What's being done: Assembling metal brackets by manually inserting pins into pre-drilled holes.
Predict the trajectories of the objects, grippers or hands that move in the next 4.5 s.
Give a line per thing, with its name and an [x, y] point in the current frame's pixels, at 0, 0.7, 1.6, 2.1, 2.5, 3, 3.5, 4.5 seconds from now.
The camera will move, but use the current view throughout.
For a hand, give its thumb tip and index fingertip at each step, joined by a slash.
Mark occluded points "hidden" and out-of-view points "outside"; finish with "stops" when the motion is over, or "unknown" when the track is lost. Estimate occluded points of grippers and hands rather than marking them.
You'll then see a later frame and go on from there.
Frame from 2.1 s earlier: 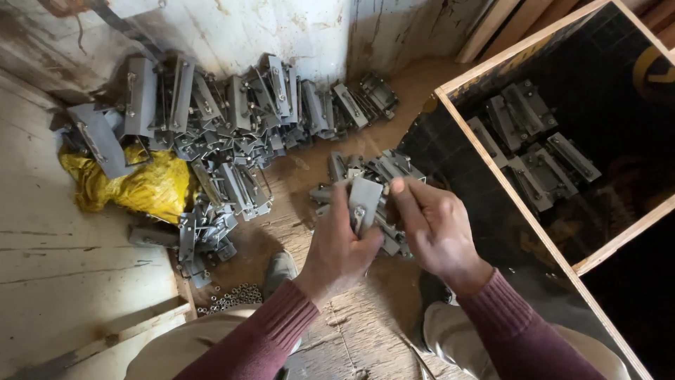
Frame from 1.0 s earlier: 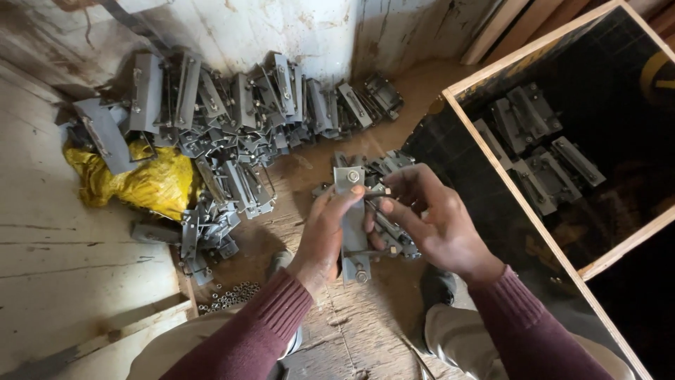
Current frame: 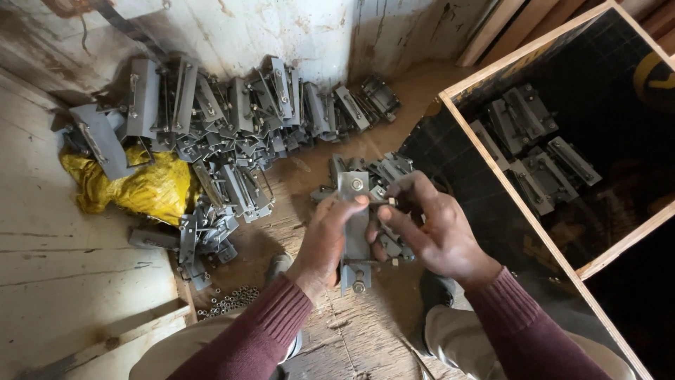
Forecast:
gray metal bracket with bolts: [355, 230] [329, 213] [328, 210] [315, 216] stops
left hand: [370, 195]/[383, 203] [331, 172]/[348, 187] [334, 173]/[349, 183] [314, 185]/[317, 191] [316, 184]/[321, 192] [322, 184]/[323, 192] [323, 186]/[327, 194] [317, 186]/[323, 196]
right hand: [374, 216]/[382, 211] [369, 225]/[380, 245] [362, 233]/[370, 219] [355, 256]/[351, 232] [346, 250]/[362, 243] [343, 254]/[343, 238] [340, 252]/[333, 231] [338, 251]/[334, 238]

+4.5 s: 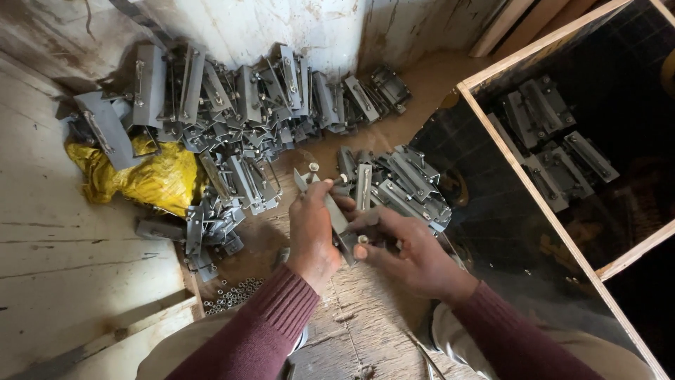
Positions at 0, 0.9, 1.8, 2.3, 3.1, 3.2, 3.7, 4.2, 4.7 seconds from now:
gray metal bracket with bolts: [331, 216] [354, 214] [388, 225] [411, 179] [383, 183] stops
left hand: [331, 182]/[338, 193] [349, 172]/[368, 180] [386, 186]/[372, 198] [334, 171]/[336, 185] [332, 177]/[346, 191] [338, 175]/[353, 189] [308, 178]/[327, 181] [331, 158]/[342, 165] unknown
right hand: [356, 251]/[352, 238] [397, 182]/[377, 208] [413, 210]/[376, 206] [403, 198]/[414, 163] [374, 221]/[380, 189] [378, 223]/[381, 195] [274, 244]/[274, 234] [202, 243]/[211, 238] [201, 230]/[208, 236]

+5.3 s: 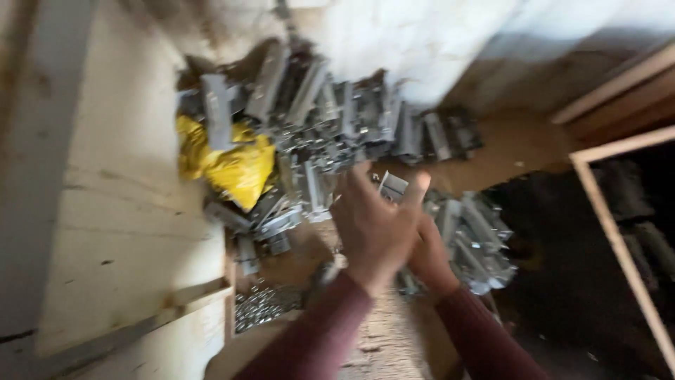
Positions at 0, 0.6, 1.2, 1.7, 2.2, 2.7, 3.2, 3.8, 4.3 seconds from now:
gray metal bracket with bolts: [392, 201] [504, 274] [542, 282] [571, 285] [513, 265] [505, 272] [503, 277] stops
left hand: [419, 182]/[372, 169] [533, 266]/[524, 253] [565, 267]/[558, 249] [590, 271]/[571, 221] [502, 252]/[504, 225] [514, 231]/[508, 238] [528, 238]/[521, 256] [515, 231]/[510, 253] [518, 235]/[513, 252]
right hand: [414, 199]/[385, 193] [517, 250]/[499, 267] [557, 262]/[560, 260] [596, 266]/[600, 233] [561, 247]/[550, 243] [545, 243]/[523, 262] [535, 240]/[514, 268] [530, 238]/[512, 254] [534, 242]/[520, 275]

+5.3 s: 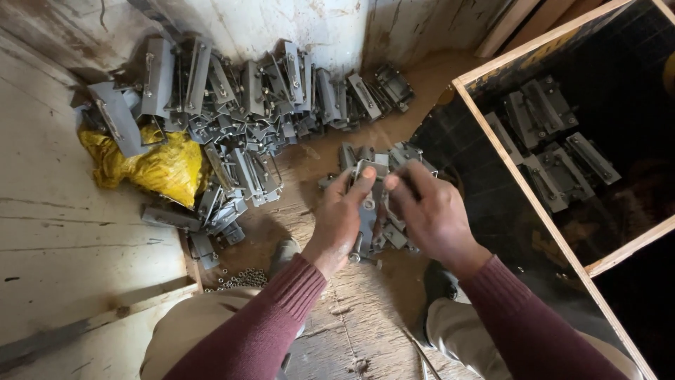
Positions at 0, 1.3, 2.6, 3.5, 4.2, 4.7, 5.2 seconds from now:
gray metal bracket with bolts: [366, 208] [336, 203] [337, 205] [345, 199] [357, 193] stops
left hand: [382, 171]/[386, 172] [302, 161]/[333, 173] [304, 162]/[334, 172] [357, 171]/[343, 173] [378, 186]/[363, 181] stops
right hand: [385, 179]/[388, 191] [373, 225]/[387, 235] [367, 233]/[384, 239] [383, 194]/[395, 175] [393, 189]/[395, 198] [395, 183]/[391, 214] [394, 186]/[393, 202]

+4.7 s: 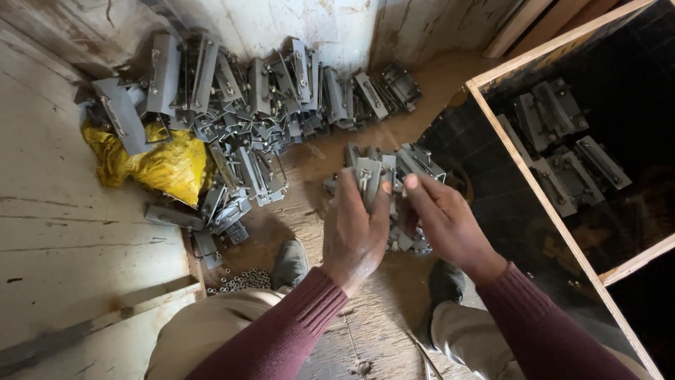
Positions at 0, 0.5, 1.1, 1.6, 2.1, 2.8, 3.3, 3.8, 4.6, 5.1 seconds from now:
gray metal bracket with bolts: [366, 192] [367, 192] [369, 192] [340, 200] [342, 200] [339, 199] [342, 199] [377, 211] [452, 157] [419, 176]
left hand: [387, 187]/[372, 179] [386, 186]/[373, 179] [390, 185]/[375, 177] [358, 173]/[335, 171] [358, 174]/[337, 176] [357, 172]/[342, 178] [357, 170]/[334, 171] [359, 169]/[372, 167] [331, 160]/[353, 176] [343, 166]/[368, 187]
right hand: [403, 182]/[397, 213] [401, 185]/[399, 201] [398, 185]/[401, 207] [378, 227]/[388, 224] [377, 230]/[398, 231] [375, 234]/[395, 234] [394, 195]/[393, 224] [397, 210]/[370, 187] [440, 169]/[452, 145] [421, 201]/[435, 172]

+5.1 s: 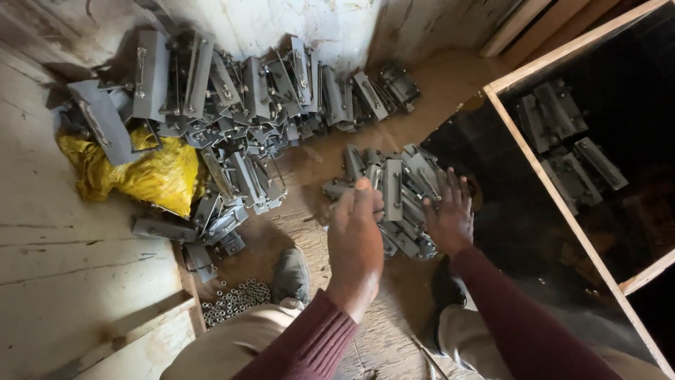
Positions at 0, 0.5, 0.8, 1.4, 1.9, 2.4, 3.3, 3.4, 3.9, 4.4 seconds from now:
long gray metal bracket with bolts: [164, 229] [164, 229] [164, 229] [164, 229] [164, 229] [166, 229] [196, 240] [218, 238] [413, 277] [437, 236]
left hand: [364, 177]/[385, 197] [385, 181]/[396, 201] [369, 168]/[390, 202] [224, 168]/[248, 176] [176, 243]/[173, 235] [167, 230]/[163, 228] [194, 222]/[204, 213] [219, 218]/[226, 207] [415, 248]/[431, 247] [449, 221]/[435, 209]
right hand: [427, 203]/[440, 174] [411, 214]/[427, 178] [421, 208]/[428, 180] [318, 259]/[319, 231] [288, 275]/[289, 263] [295, 273]/[295, 265] [323, 257]/[316, 241] [368, 281]/[353, 260] [449, 255]/[431, 240] [446, 246]/[429, 213]

